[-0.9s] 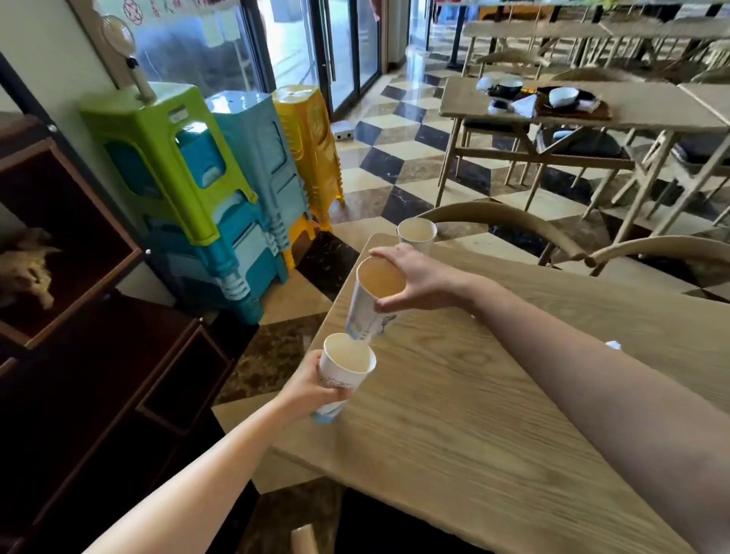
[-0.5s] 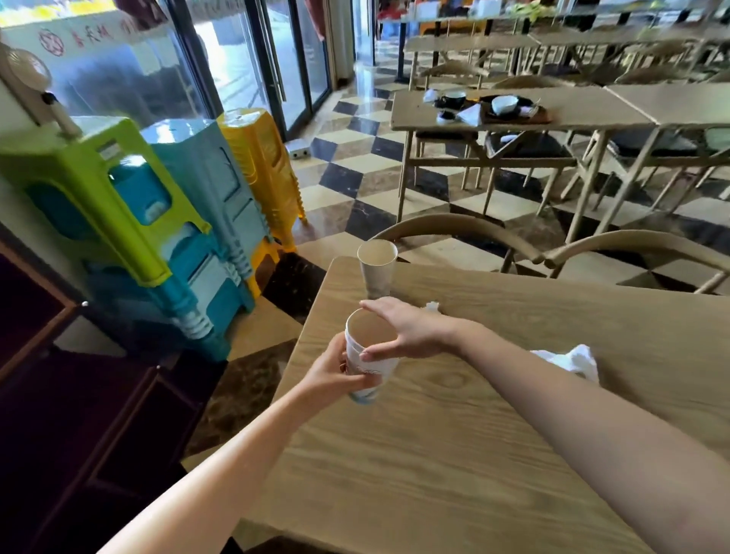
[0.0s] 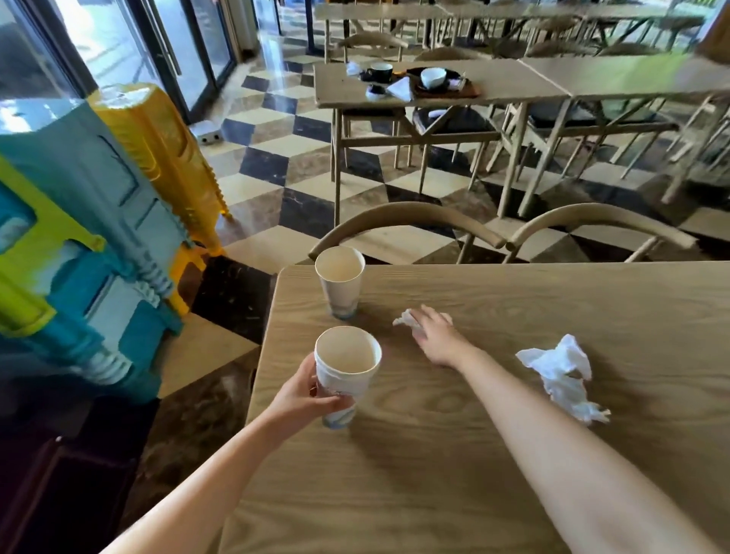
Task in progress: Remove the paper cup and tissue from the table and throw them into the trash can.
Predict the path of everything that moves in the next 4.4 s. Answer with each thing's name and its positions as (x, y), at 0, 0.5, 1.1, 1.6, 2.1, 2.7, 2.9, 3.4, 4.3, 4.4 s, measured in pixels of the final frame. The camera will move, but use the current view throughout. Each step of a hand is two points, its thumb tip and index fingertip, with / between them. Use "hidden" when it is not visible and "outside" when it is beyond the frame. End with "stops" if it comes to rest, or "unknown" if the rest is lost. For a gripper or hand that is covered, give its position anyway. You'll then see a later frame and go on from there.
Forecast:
white printed paper cup: (344, 379) (354, 368) (412, 387) (418, 413) (406, 440) (411, 397) (404, 398) (311, 379) (144, 335) (141, 339)
white printed paper cup: (347, 360) (357, 345) (414, 359) (424, 388) (409, 409) (423, 371) (416, 364) (316, 353) (148, 317) (144, 320)
white printed paper cup: (341, 281) (341, 281) (341, 281) (341, 281) (341, 281) (341, 281) (341, 281) (341, 281) (250, 288) (222, 294)
large crumpled white tissue: (563, 375) (563, 375) (573, 376) (503, 367) (425, 392) (375, 381) (359, 377) (319, 368) (119, 315) (117, 319)
small white tissue scrap: (406, 320) (424, 342) hidden hidden hidden hidden hidden hidden hidden hidden
left hand: (355, 405)/(340, 350) (363, 387)/(355, 341) (428, 412)/(411, 364) (432, 442)/(412, 377) (427, 467)/(406, 387) (437, 421)/(409, 341) (430, 431)/(402, 345) (326, 420)/(310, 336) (150, 353)/(154, 311) (144, 357)/(154, 316)
right hand: (415, 331)/(409, 309) (433, 340)/(431, 347) (558, 402)/(551, 378) (468, 358)/(469, 339) (420, 373)/(420, 324) (411, 357)/(411, 364) (400, 396)/(410, 416) (362, 308)/(373, 249) (230, 296)/(250, 241) (201, 307)/(214, 248)

